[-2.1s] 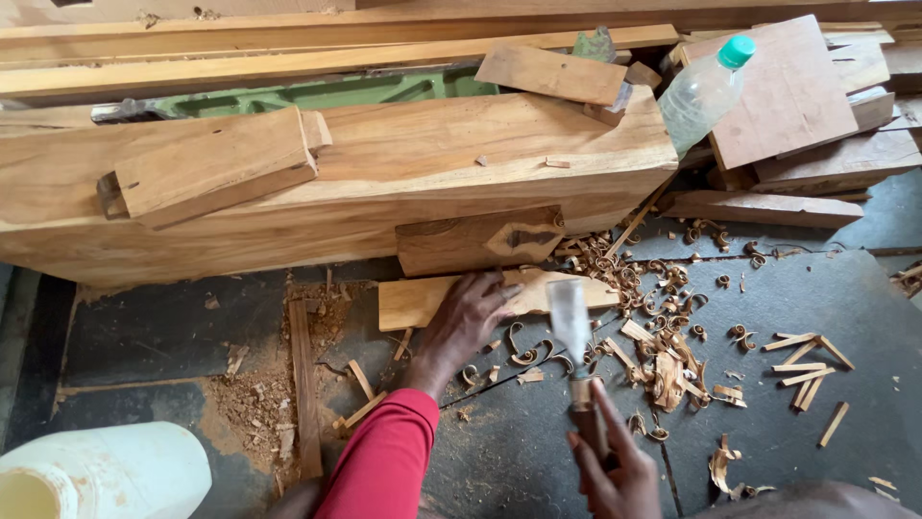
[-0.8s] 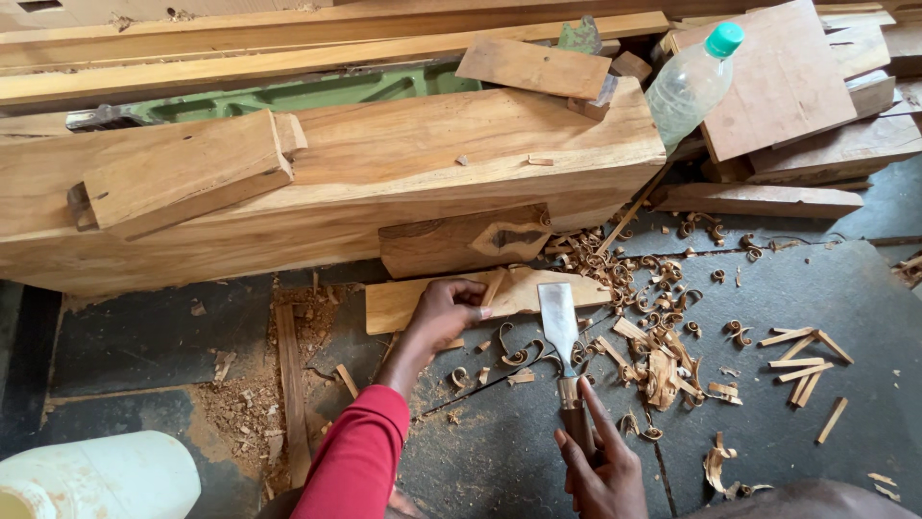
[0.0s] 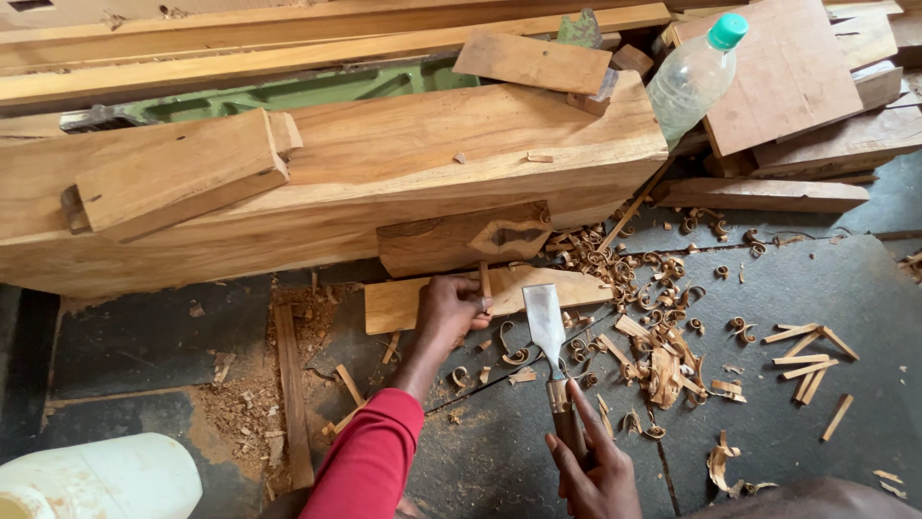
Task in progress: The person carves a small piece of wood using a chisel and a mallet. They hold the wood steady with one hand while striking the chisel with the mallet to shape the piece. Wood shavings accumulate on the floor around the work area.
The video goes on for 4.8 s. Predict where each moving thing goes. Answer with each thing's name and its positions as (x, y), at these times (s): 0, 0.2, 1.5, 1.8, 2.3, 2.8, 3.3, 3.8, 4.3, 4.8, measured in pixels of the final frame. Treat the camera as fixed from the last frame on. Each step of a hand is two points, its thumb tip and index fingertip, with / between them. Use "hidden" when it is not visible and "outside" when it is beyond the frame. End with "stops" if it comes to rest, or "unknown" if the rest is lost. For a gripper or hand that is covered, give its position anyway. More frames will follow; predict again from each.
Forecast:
wide chisel with wooden handle: (558, 389) (555, 391) (527, 405) (523, 406) (517, 395) (512, 357) (565, 394) (531, 404) (529, 405) (521, 393)
left hand: (485, 300)/(479, 286) (486, 299)/(481, 293) (501, 285)/(468, 285) (513, 340)/(440, 260) (512, 337)/(434, 266) (499, 279)/(417, 245) (493, 277)/(407, 255) (496, 285)/(416, 267) (518, 324)/(432, 265) (515, 330)/(435, 267)
right hand: (549, 439)/(576, 382) (546, 439)/(574, 383) (525, 449)/(540, 391) (521, 446)/(538, 392) (511, 432)/(531, 373) (504, 377)/(520, 330) (555, 435)/(586, 379) (523, 444)/(548, 384) (524, 446)/(544, 387) (511, 426)/(539, 377)

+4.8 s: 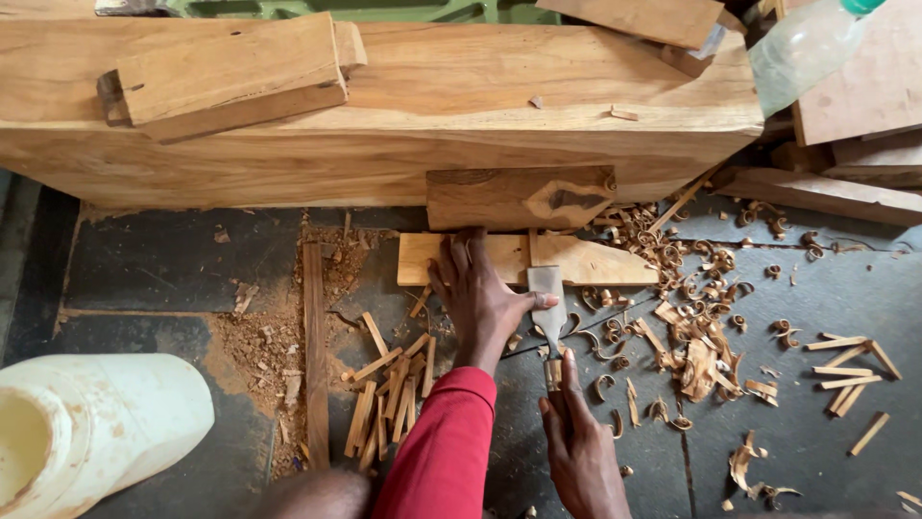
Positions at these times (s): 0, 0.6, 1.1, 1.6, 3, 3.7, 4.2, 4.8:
wide chisel with wooden handle: (555, 369) (550, 326) (681, 366) (598, 369) (572, 380) (569, 371) (560, 343) (586, 346)
left hand: (553, 303)/(476, 227) (551, 238)/(457, 200) (527, 246)/(494, 232) (533, 250)/(526, 244) (543, 258)/(517, 239) (567, 309)/(480, 225) (560, 278)/(487, 238) (530, 238)/(457, 205)
right hand: (541, 402)/(574, 355) (541, 347)/(567, 297) (665, 389)/(698, 346) (586, 404)/(616, 354) (566, 413)/(587, 359) (563, 405)/(582, 345) (550, 364)/(569, 316) (582, 364)/(607, 313)

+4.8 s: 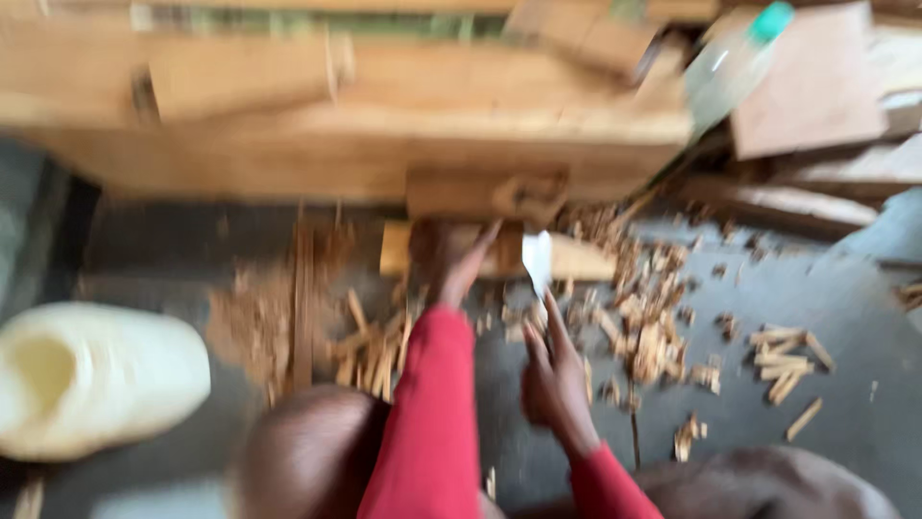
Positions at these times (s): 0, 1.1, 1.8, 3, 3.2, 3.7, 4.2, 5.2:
wide chisel with wooden handle: (543, 313) (538, 349) (535, 353) (519, 308) (600, 332) (566, 341) (544, 350) (531, 322)
left hand: (504, 224)/(448, 198) (522, 248)/(505, 243) (528, 297)/(480, 217) (516, 247)/(480, 224) (498, 260)/(474, 248) (519, 251)/(503, 245) (523, 250)/(505, 249) (528, 272)/(470, 220)
right hand: (539, 328)/(563, 286) (528, 374)/(550, 330) (528, 378)/(544, 330) (509, 325)/(528, 287) (584, 339)/(591, 320) (559, 367)/(580, 329) (533, 379)/(554, 334) (522, 342)/(542, 305)

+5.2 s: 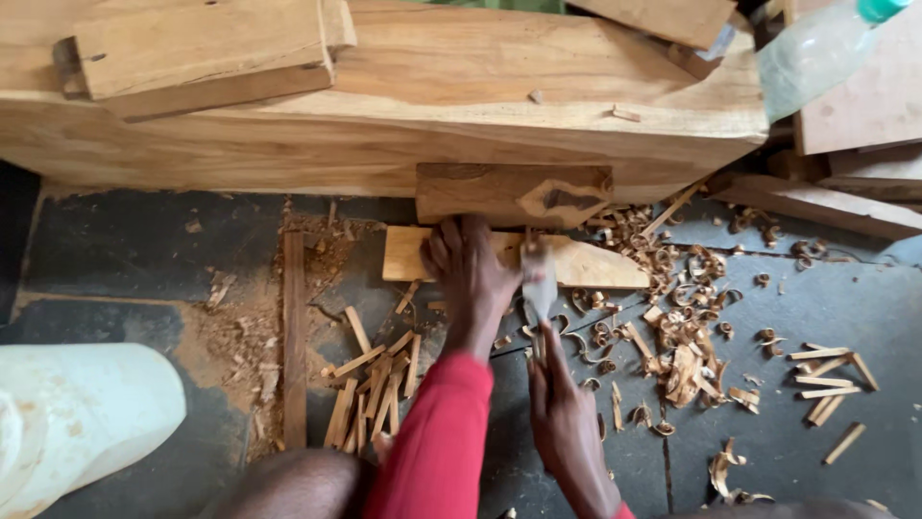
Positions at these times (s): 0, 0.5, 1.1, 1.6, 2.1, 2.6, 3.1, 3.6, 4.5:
wide chisel with wooden handle: (542, 340) (584, 347) (569, 376) (583, 374) (583, 374) (564, 381) (551, 383) (549, 383) (524, 311)
left hand: (534, 277)/(464, 218) (510, 290)/(481, 253) (503, 259)/(499, 248) (530, 257)/(513, 244) (523, 245)/(503, 251) (522, 252)/(508, 255) (527, 252)/(509, 256) (529, 252)/(509, 254) (525, 248)/(485, 233)
right hand: (534, 367)/(555, 321) (574, 370)/(592, 324) (556, 404)/(579, 352) (566, 402)/(590, 352) (571, 401)/(592, 353) (552, 411)/(573, 356) (542, 413)/(559, 358) (542, 412)/(561, 355) (512, 329)/(529, 285)

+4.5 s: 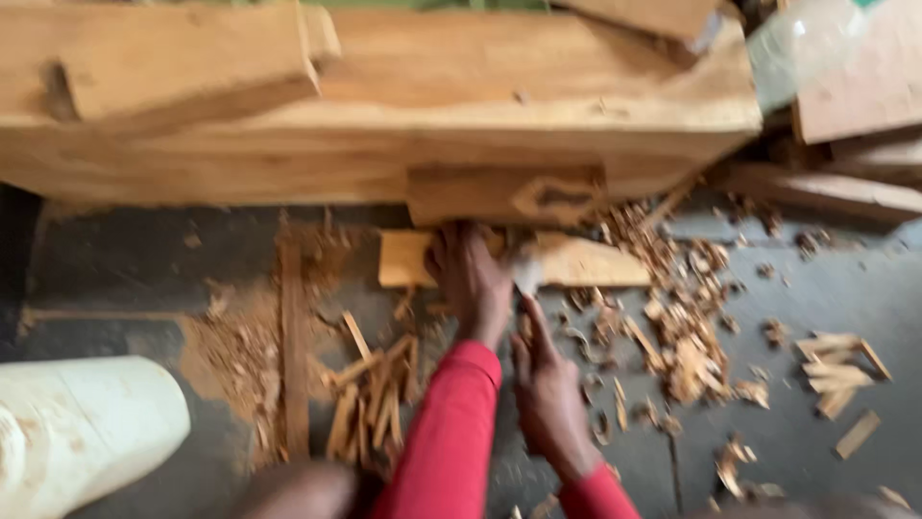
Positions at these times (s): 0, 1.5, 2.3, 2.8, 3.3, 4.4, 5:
wide chisel with wooden handle: (526, 317) (573, 367) (539, 374) (534, 355) (535, 327) (547, 373) (532, 324)
small wooden peg: hidden (543, 274) (527, 250) stops
left hand: (526, 254)/(486, 241) (537, 267)/(531, 262) (528, 254)/(502, 256) (537, 295)/(464, 223) (523, 248)/(479, 233) (541, 297)/(476, 227) (536, 240)/(477, 235)
right hand: (513, 335)/(529, 291) (568, 394)/(592, 345) (537, 399)/(561, 347) (530, 378)/(550, 330) (532, 347)/(555, 304) (542, 402)/(560, 355) (526, 348)/(546, 304)

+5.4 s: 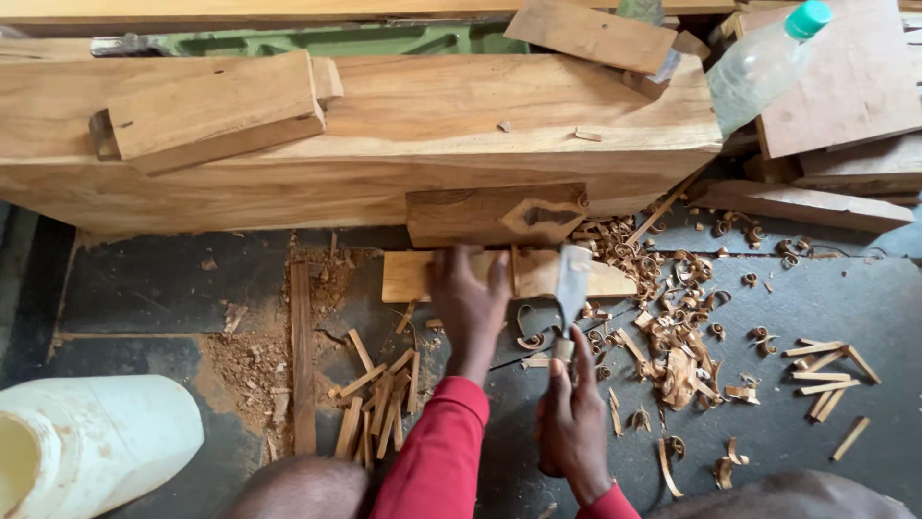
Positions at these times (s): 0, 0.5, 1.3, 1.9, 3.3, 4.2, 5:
wide chisel with wooden handle: (563, 347) (558, 365) (555, 362) (555, 362) (555, 362) (555, 362) (565, 361)
small wooden peg: (516, 270) (540, 271) (838, 380) stops
small wooden peg: (434, 323) (434, 323) (434, 323) (434, 323) (460, 315) hidden (544, 329)
left hand: (510, 258)/(477, 250) (536, 282)/(533, 267) outside/(530, 504) (534, 496)/(529, 492) (430, 313)/(442, 304) (423, 343)/(402, 330) (517, 334)/(522, 310)
right hand: (553, 367)/(575, 329) (560, 391)/(569, 343) (733, 396)/(723, 383) (665, 426)/(671, 399) (715, 346)/(734, 327) (605, 396)/(608, 370) (558, 434)/(587, 388)

